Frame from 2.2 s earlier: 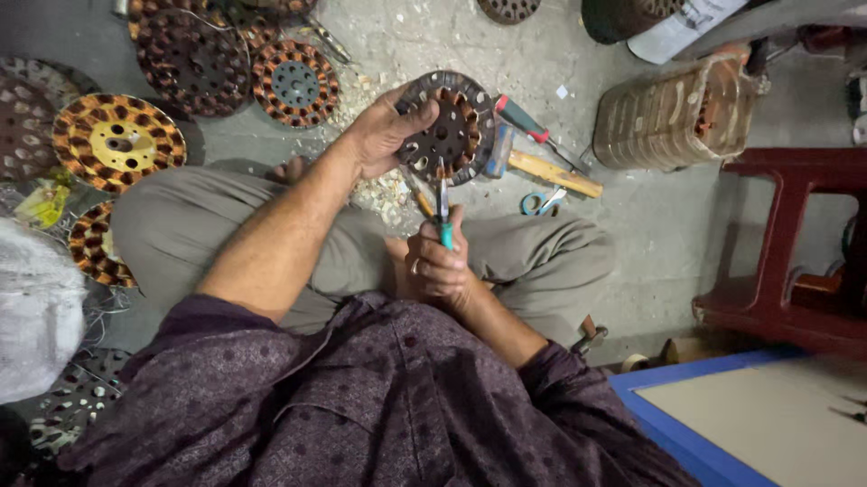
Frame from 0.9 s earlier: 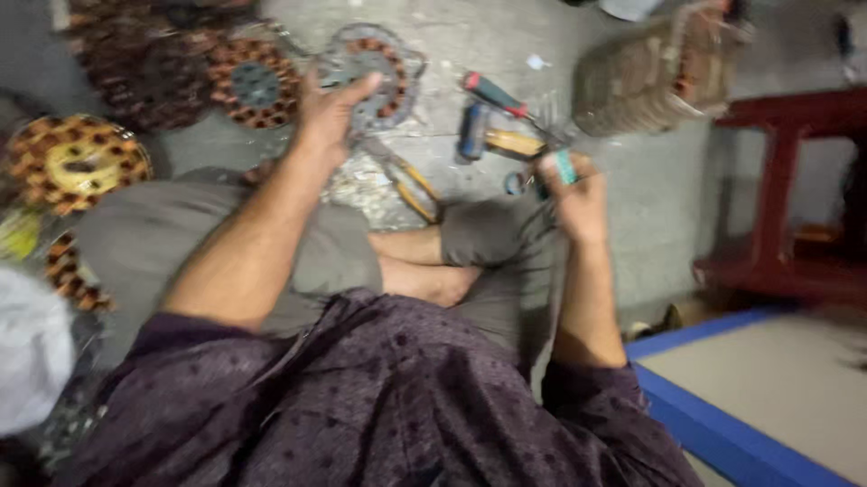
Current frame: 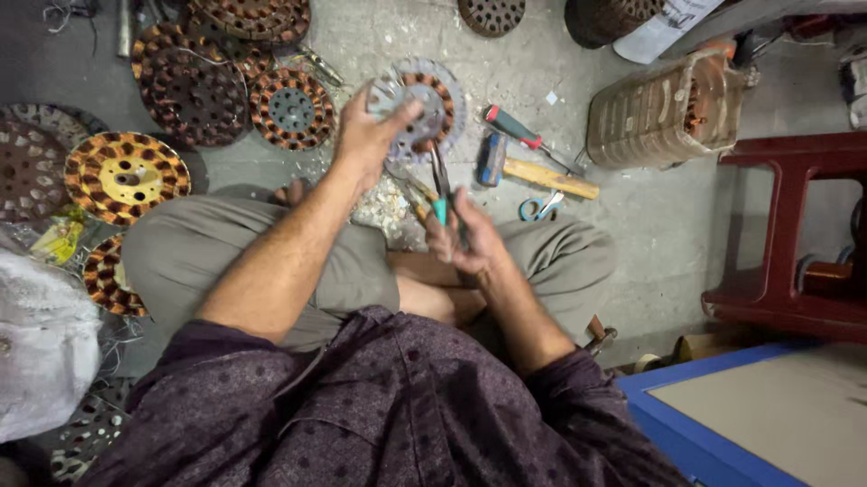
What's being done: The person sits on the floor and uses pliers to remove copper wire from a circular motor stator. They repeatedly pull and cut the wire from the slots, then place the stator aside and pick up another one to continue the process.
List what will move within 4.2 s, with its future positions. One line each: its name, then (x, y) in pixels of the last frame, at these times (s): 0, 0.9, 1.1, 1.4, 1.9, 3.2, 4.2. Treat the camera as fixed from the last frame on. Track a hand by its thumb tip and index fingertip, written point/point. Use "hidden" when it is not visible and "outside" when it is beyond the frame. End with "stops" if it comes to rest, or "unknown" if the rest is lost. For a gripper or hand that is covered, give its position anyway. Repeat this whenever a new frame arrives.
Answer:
grey slotted motor stator: (417, 108) (434, 152) (433, 136) (436, 129) (420, 122) (410, 117) (433, 127)
teal-handled pliers: (443, 198) (440, 235) (447, 224) (449, 214) (445, 209) (456, 195) (444, 203)
left hand: (420, 106)/(396, 81) (425, 140)/(441, 120) (437, 126)/(438, 108) (438, 118)/(429, 103) (426, 129)/(404, 108) (418, 111)/(369, 102) (437, 125)/(433, 104)
right hand: (464, 189)/(452, 222) (452, 226)/(456, 270) (469, 224)/(455, 262) (456, 215)/(447, 238) (441, 220)/(459, 226) (449, 203)/(448, 214) (461, 199)/(452, 231)

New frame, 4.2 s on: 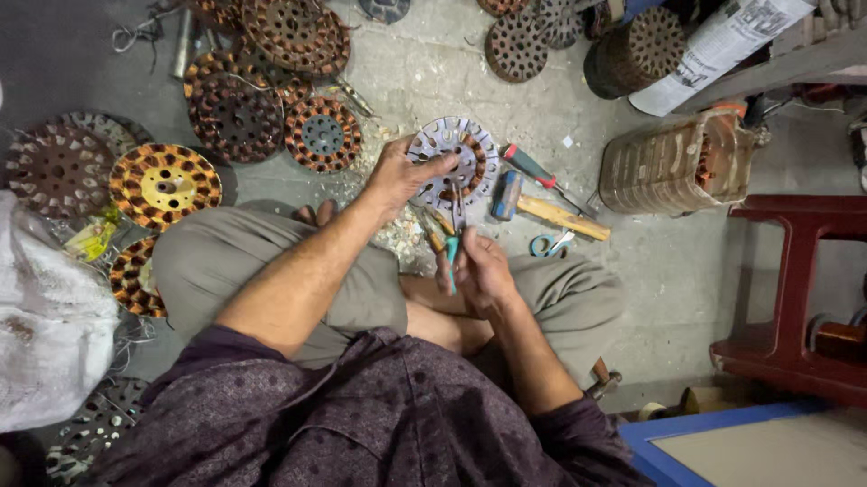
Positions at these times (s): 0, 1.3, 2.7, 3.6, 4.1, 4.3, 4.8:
grey slotted motor stator: (452, 162) (421, 149) (460, 183) (450, 165) (450, 165) (441, 161) (410, 143)
teal-handled pliers: (457, 235) (622, 215) (458, 272) (461, 245) (460, 241) (462, 231) (484, 226)
left hand: (456, 161)/(454, 141) (437, 154)/(420, 125) (456, 182)/(461, 153) (456, 170)/(452, 136) (459, 168)/(451, 137) (454, 158)/(437, 133) (418, 136)/(394, 128)
right hand: (474, 232)/(462, 263) (605, 223)/(603, 237) (477, 252)/(472, 297) (480, 236)/(461, 265) (475, 233)/(468, 264) (451, 232)/(456, 253) (473, 235)/(486, 236)

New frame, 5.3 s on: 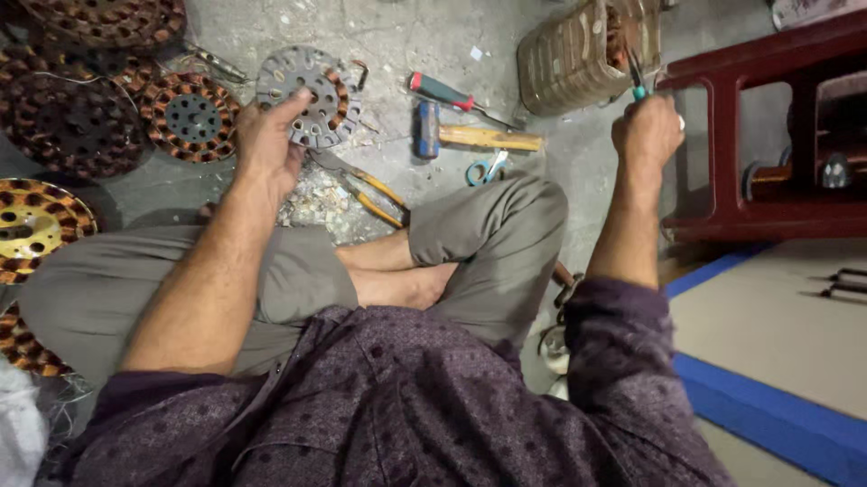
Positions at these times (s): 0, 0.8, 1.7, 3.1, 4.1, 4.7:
grey slotted motor stator: (308, 97) (315, 97) (333, 104) (310, 98) (327, 100) (353, 127)
teal-handled pliers: (638, 87) (392, 165) (379, 181) (622, 78) (382, 182) (384, 209)
left hand: (308, 98)/(291, 85) (324, 94)/(290, 76) (340, 107)/(325, 78) (316, 95)/(280, 74) (332, 95)/(293, 67) (355, 123)/(349, 98)
right hand: (641, 100)/(646, 101) (387, 181)/(400, 192) (388, 178)/(385, 205) (611, 99)/(628, 94) (392, 174)/(397, 205) (403, 186)/(398, 239)

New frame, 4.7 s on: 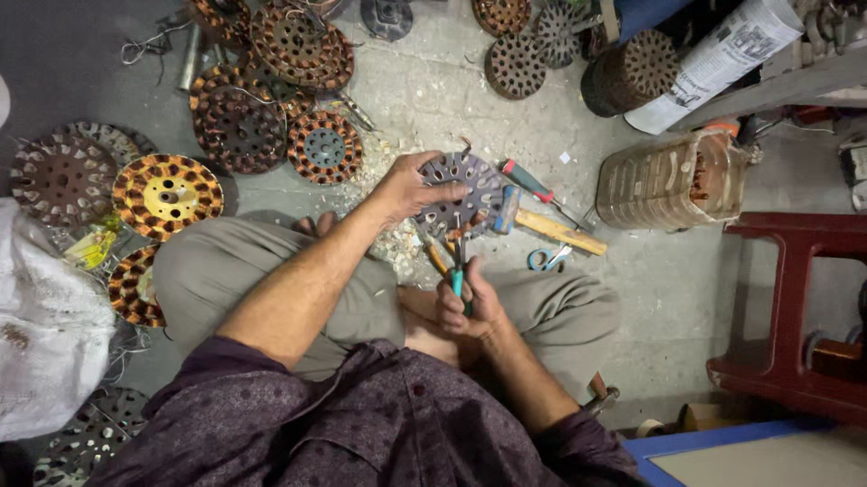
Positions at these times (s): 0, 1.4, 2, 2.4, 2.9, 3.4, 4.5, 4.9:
grey slotted motor stator: (457, 195) (422, 158) (434, 159) (441, 162) (461, 197) (459, 208) (420, 157) (424, 156)
teal-handled pliers: (458, 271) (542, 242) (472, 231) (461, 242) (465, 278) (459, 297) (643, 237) (472, 236)
left hand: (461, 192)/(460, 171) (432, 159)/(410, 136) (442, 163)/(423, 142) (447, 164)/(439, 142) (460, 198)/(465, 174) (451, 200)/(466, 185) (431, 161)/(422, 139) (433, 156)/(414, 139)
right hand: (481, 256)/(462, 302) (530, 250)/(524, 256) (464, 240)/(474, 255) (467, 239)/(453, 260) (485, 264)/(469, 296) (474, 277)/(471, 318) (626, 240)/(623, 253) (464, 244)/(466, 256)

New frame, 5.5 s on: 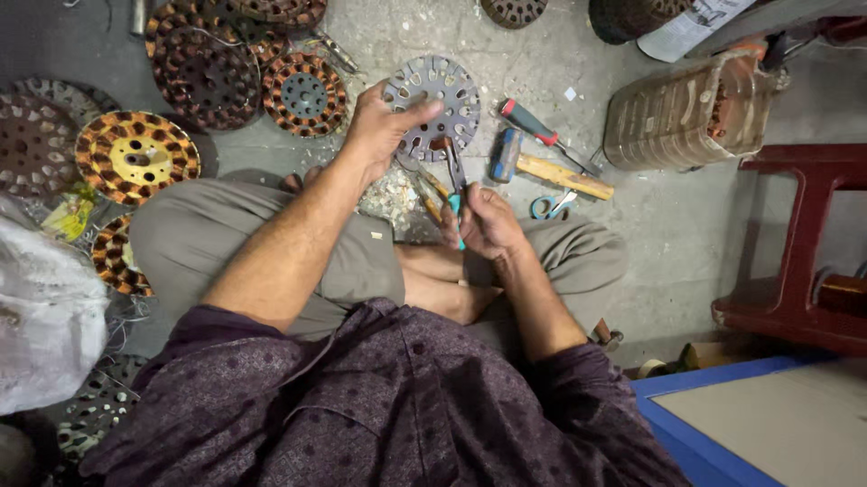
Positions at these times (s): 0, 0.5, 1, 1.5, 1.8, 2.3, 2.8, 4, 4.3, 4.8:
grey slotted motor stator: (431, 108) (440, 123) (430, 116) (402, 105) (391, 103) (349, 64) hidden (30, 144) stops
teal-handled pliers: (458, 195) (457, 202) (448, 199) (511, 187) (767, 148) (570, 176) (564, 165) (560, 153) stops
yellow-handled pliers: (432, 195) (432, 195) (432, 195) (432, 195) (432, 195) (432, 195) (432, 195) (433, 192) (437, 188) (456, 174)
dark copper-wound stator: (207, 81) (207, 81) (207, 81) (207, 81) (207, 81) (207, 81) (207, 81) (226, 86) (245, 97) (401, 101)
left hand: (436, 109)/(425, 82) (445, 116)/(434, 89) (432, 105)/(412, 82) (409, 90)/(399, 78) (409, 90)/(390, 91) (326, 46)/(325, 48) unknown
right hand: (480, 187)/(470, 218) (479, 184)/(464, 227) (438, 202)/(447, 213) (501, 199)/(515, 193) (743, 169)/(769, 158) (561, 185)/(576, 182) (551, 178)/(568, 176) (439, 222)/(450, 195) (440, 213)/(445, 187) (447, 188)/(446, 191)

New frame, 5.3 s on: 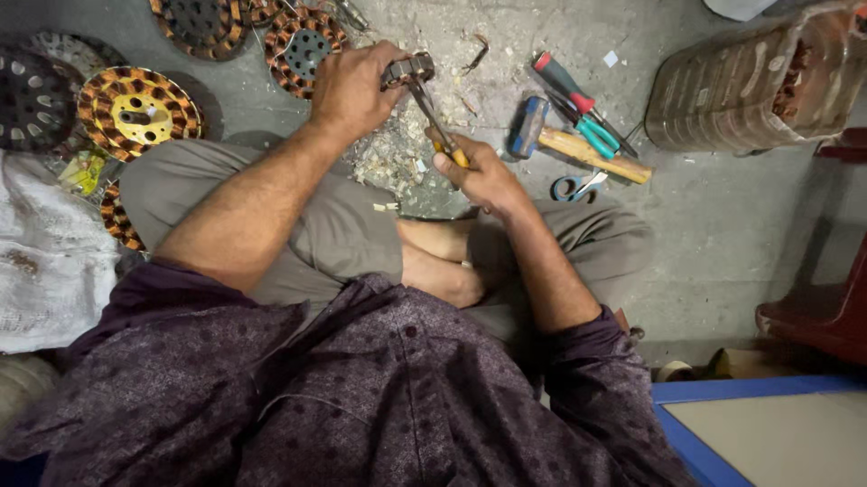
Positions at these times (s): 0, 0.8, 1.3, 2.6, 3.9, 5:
yellow-handled pliers: (439, 133) (442, 134) (438, 127) (436, 130) (451, 119) (447, 134)
left hand: (405, 91)/(401, 57) (400, 98)/(404, 54) (391, 104)/(403, 55) (383, 100)/(392, 49) (391, 102)/(401, 51) (395, 106)/(408, 60)
right hand: (433, 161)/(427, 135) (429, 148)/(440, 148) (427, 140)/(448, 132) (430, 158)/(429, 141) (432, 132)/(462, 141) (429, 147)/(452, 147)

